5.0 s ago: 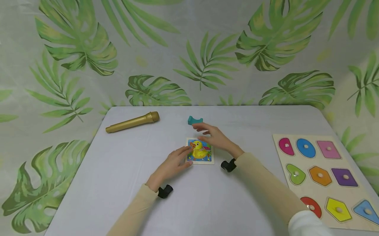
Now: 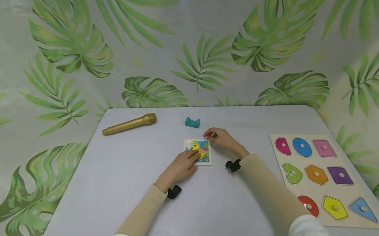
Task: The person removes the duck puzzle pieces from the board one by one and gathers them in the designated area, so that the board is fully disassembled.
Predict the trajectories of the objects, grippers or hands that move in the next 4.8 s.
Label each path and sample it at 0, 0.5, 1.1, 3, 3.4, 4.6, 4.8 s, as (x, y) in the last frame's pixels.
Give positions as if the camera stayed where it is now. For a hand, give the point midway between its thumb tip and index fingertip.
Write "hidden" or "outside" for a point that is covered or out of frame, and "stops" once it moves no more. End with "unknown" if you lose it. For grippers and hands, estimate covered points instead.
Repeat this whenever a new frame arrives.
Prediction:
duck head puzzle piece: (197, 145) (197, 145) (198, 144) (230, 140) stops
right hand: (210, 137) (198, 143) (198, 144) (232, 137) (231, 138) (209, 145) (207, 146)

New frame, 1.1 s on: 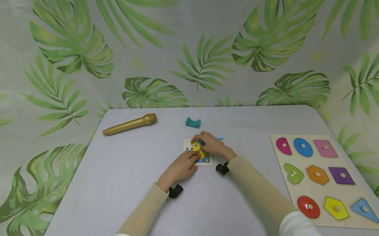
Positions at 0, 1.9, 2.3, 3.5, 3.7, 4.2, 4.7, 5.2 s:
duck head puzzle piece: (198, 144) (230, 141) stops
blue and green corner puzzle piece: (205, 145) (205, 145) (205, 145) (205, 145) (205, 145) (206, 144) (205, 143) (220, 140)
right hand: (198, 144) (233, 137) (232, 138) (210, 145) (208, 147) (207, 146) (206, 142) (222, 136)

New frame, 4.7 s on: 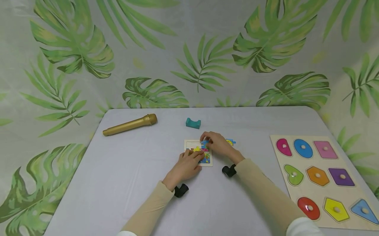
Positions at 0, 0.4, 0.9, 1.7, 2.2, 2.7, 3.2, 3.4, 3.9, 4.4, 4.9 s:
blue and green corner puzzle piece: (205, 144) (220, 140) (241, 141) stops
pink and yellow duck tail puzzle piece: (207, 152) (207, 152) (207, 152) (207, 152) (207, 152) (205, 152) (205, 151) (205, 150) (224, 147) (243, 150) (241, 152)
right hand: (206, 142) (222, 137) (242, 138) (241, 140) (231, 139) (210, 150) (207, 150) (207, 148) (226, 144) (244, 147) (242, 149)

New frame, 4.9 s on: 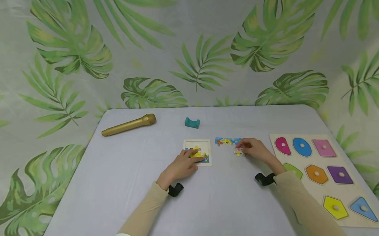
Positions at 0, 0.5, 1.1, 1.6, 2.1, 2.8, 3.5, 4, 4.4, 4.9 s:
yellow duck body puzzle piece: (198, 152) (198, 152) (198, 152) (197, 152) (197, 151) (215, 149) (230, 151) stops
left hand: (203, 161) (201, 163) (196, 163) stops
right hand: (241, 148) (240, 146) (208, 148) (200, 149) (199, 148) (217, 143) (232, 146) (232, 147) (230, 149) (219, 148)

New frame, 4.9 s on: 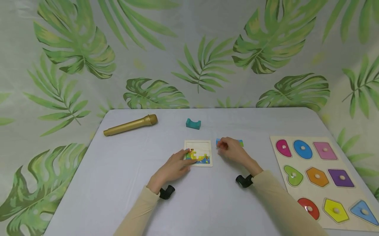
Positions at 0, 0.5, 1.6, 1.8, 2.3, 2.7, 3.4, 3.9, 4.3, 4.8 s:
blue and yellow duck chest puzzle piece: (191, 153) (191, 153) (191, 152) (193, 150) (216, 147) (221, 150) stops
right hand: (220, 149) (197, 150) (195, 148) (198, 147) (220, 143) (225, 147) (223, 148) (223, 149) (221, 150) (209, 156)

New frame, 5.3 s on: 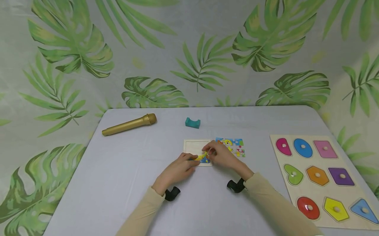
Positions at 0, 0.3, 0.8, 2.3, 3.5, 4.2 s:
blue water corner puzzle piece: (205, 159) (205, 159) (215, 156) (242, 163) stops
left hand: (199, 165) (200, 165) (200, 164) (200, 165) (191, 164) (191, 164)
right hand: (208, 154) (208, 155) (219, 150) (243, 156) (202, 156) (200, 156)

